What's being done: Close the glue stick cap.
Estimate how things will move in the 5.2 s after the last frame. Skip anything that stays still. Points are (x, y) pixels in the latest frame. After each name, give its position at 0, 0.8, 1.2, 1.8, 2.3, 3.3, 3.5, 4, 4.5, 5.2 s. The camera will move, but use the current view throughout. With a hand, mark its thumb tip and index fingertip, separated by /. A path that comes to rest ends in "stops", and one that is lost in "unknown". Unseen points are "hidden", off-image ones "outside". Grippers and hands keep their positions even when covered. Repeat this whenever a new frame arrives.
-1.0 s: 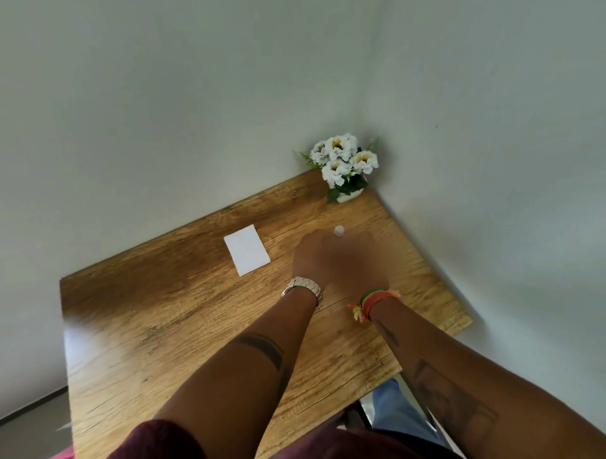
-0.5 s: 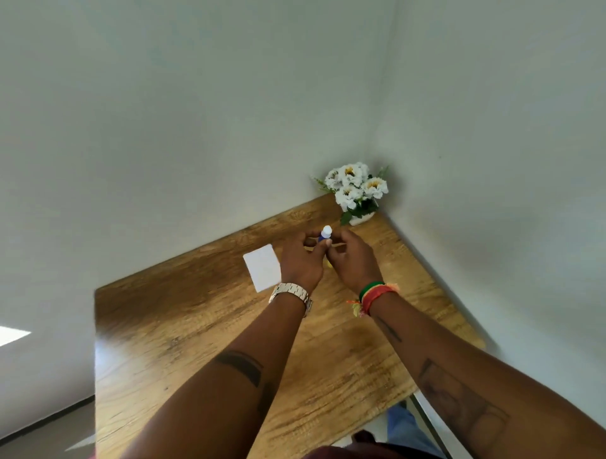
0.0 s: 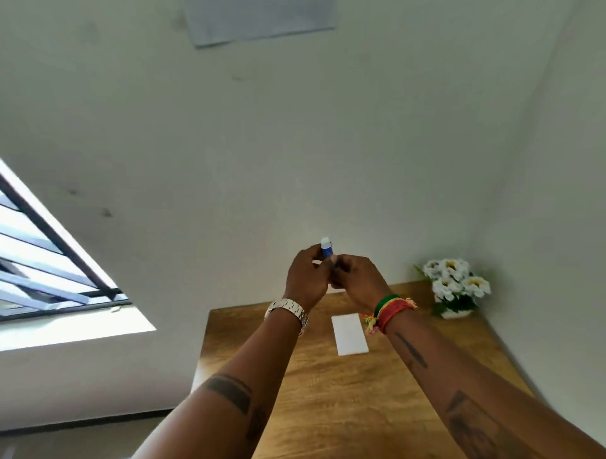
blue glue stick: (328, 253) (345, 236) (342, 241) (341, 245) (341, 247) (350, 272) (355, 298) (363, 322) (358, 318) (350, 316)
yellow glue stick cap: hidden hidden hidden hidden hidden hidden hidden hidden (375, 305) (356, 302)
left hand: (333, 255)/(331, 245) (349, 238)/(347, 233) (345, 242)/(342, 236) (345, 247)/(342, 240) (344, 247)/(340, 240) (353, 272)/(349, 267) (362, 298)/(360, 296) (369, 324)/(365, 325) (363, 321)/(361, 320) (355, 317)/(351, 319)
right hand: (331, 267)/(324, 266) (344, 256)/(341, 250) (341, 258)/(335, 252) (338, 260)/(342, 259) (336, 261)/(340, 255) (358, 293)/(356, 278) (385, 304)/(383, 299) (401, 343)/(401, 334) (373, 306)/(372, 300) (362, 301)/(352, 288)

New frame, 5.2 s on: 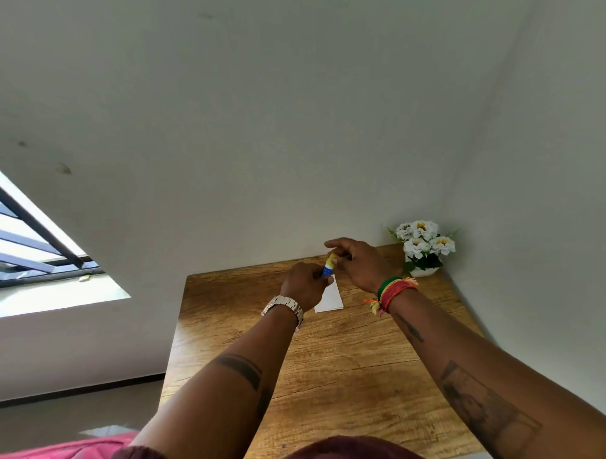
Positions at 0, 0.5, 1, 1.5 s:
blue glue stick: (326, 274) (329, 269) (335, 269) (371, 277)
yellow glue stick cap: (332, 259) (330, 249) (336, 256) (373, 266)
left hand: (330, 274)/(327, 276) (333, 261)/(332, 264) (340, 271)/(336, 267) (355, 278)/(353, 275)
right hand: (338, 258)/(328, 246) (326, 289)/(329, 237) (331, 286)/(337, 249) (367, 284)/(370, 277)

